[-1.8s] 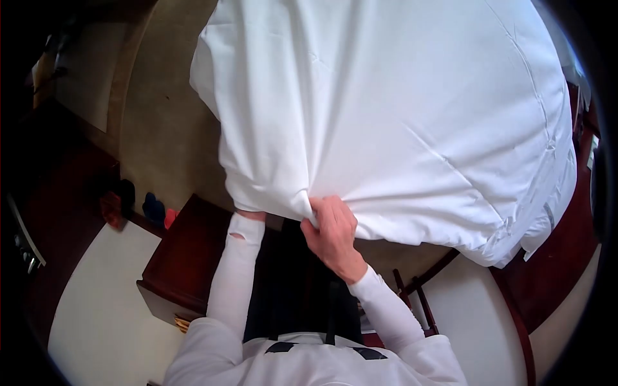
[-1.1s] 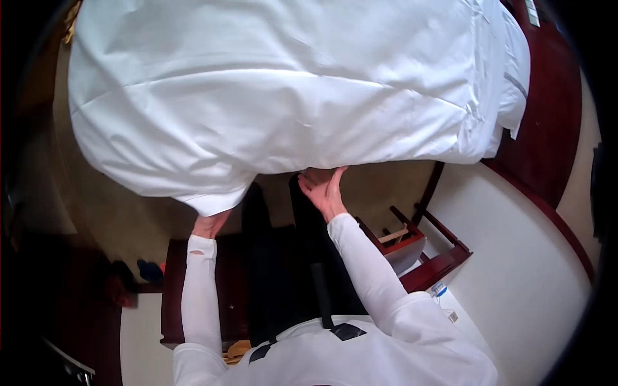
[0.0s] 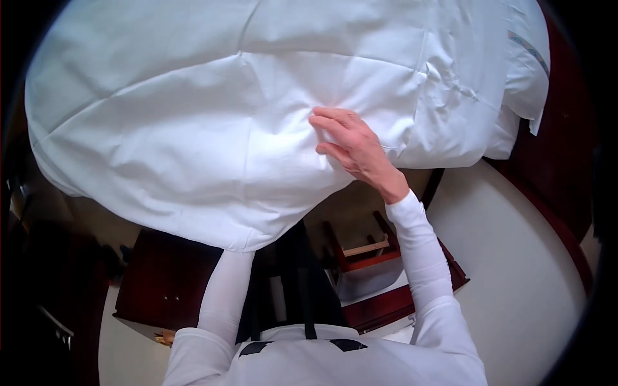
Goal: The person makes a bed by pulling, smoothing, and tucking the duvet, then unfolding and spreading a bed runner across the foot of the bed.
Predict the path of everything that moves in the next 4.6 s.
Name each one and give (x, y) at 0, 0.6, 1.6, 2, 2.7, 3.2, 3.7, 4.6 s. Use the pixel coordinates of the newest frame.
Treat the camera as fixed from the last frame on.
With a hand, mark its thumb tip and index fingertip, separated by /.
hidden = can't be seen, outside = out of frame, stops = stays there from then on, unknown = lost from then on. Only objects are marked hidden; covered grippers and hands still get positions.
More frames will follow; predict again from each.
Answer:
white duvet: (261, 87) (245, 91) (257, 88) (285, 107) (307, 102) (329, 112) (338, 100) (341, 92)
left hand: (262, 168)/(272, 151) (266, 177)/(275, 160) (279, 195)/(284, 174) (224, 226)/(228, 203) (209, 254)/(209, 233) (350, 185)/(346, 172) (353, 186)/(347, 175) (361, 193)/(347, 176)
right hand: (326, 144)/(322, 123) (331, 147)/(334, 142) (303, 216)/(304, 186) (322, 245)/(318, 243) (418, 156)/(401, 143) (455, 208)/(443, 203) (565, 205)/(567, 178) (437, 185)/(446, 169)

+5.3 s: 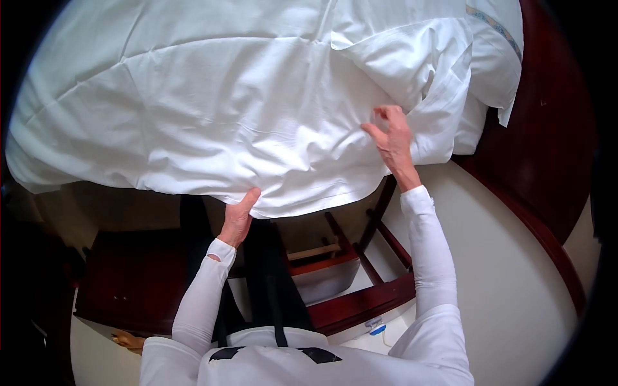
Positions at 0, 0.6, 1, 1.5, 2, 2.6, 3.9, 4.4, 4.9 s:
white duvet: (241, 87) (236, 88) (235, 81) (234, 79) (242, 83) (260, 22) (270, 20) (301, 41) (219, 27)
left hand: (257, 190)/(251, 174) (256, 192)/(252, 176) (248, 153)/(249, 139) (245, 147)/(247, 138) (248, 168)/(252, 164) (258, 218)/(261, 217) (339, 167)/(333, 165) (328, 182)/(321, 171) (298, 192)/(294, 189)
right hand: (369, 124)/(377, 112) (369, 127)/(373, 125) (377, 46)/(381, 44) (336, 145)/(339, 133) (351, 222)/(351, 217) (356, 222)/(358, 219) (413, 154)/(403, 139) (437, 178)/(426, 172) (394, 188)/(391, 188)

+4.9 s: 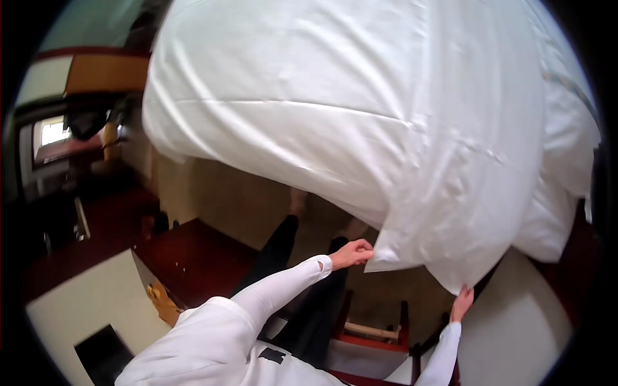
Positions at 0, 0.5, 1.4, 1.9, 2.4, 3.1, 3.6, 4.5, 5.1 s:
white duvet: (348, 96) (350, 62) (350, 62) (208, 73) (254, 86) (176, 46) (324, 50) stops
left hand: (372, 254)/(371, 252) (198, 191)/(210, 195) (174, 176)/(182, 181) (172, 141)/(185, 141) (163, 167)/(169, 171) (147, 136)/(151, 135) (129, 137)/(128, 138) (195, 9)/(198, 10) (204, 19)/(204, 23)
right hand: (466, 285)/(464, 285) (414, 299)/(413, 301) (190, 186)/(200, 189) (184, 145)/(191, 147) (141, 142)/(142, 138) (147, 134)/(151, 133) (156, 60)/(159, 49) (239, 6)/(251, 8) outside

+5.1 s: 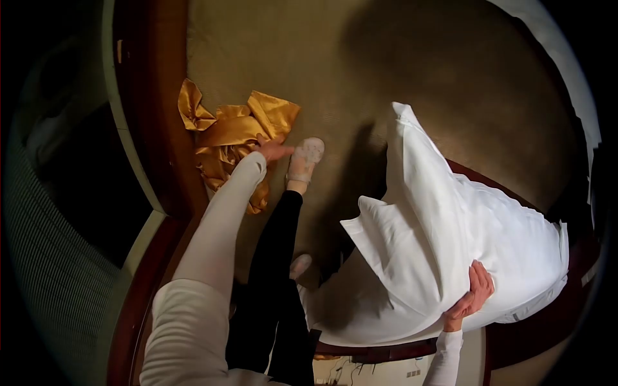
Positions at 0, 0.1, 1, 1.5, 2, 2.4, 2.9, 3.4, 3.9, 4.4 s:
gold satin bed runner: (232, 135) (233, 135) (268, 317) outside outside outside hidden hidden hidden hidden
left hand: (287, 149)/(277, 142) (291, 134)/(284, 133) unknown

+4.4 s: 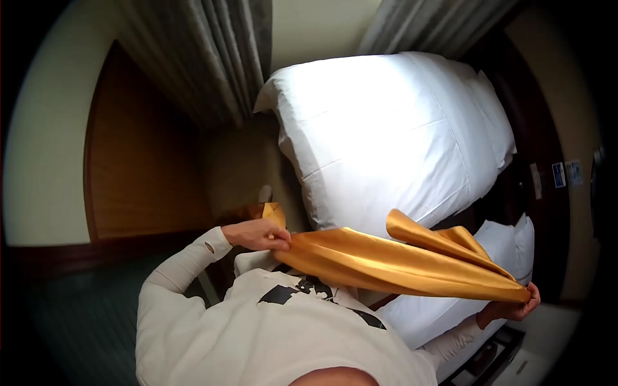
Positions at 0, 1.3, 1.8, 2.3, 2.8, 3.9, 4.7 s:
gold satin bed runner: (391, 262) (359, 78) (388, 156) (394, 195) (389, 206) (379, 136) (337, 109)
left hand: (286, 246)/(287, 243) (356, 18)/(351, 17) (370, 105)/(375, 106) (423, 228)/(417, 223) (436, 205)/(441, 195) (347, 142)/(345, 143) (299, 73)/(298, 74)
right hand: (527, 283)/(530, 283) (475, 253)/(476, 256) (389, 223)/(386, 228) (382, 241)/(377, 241) (387, 260)/(382, 257) (411, 207)/(417, 213) (376, 69)/(378, 73)

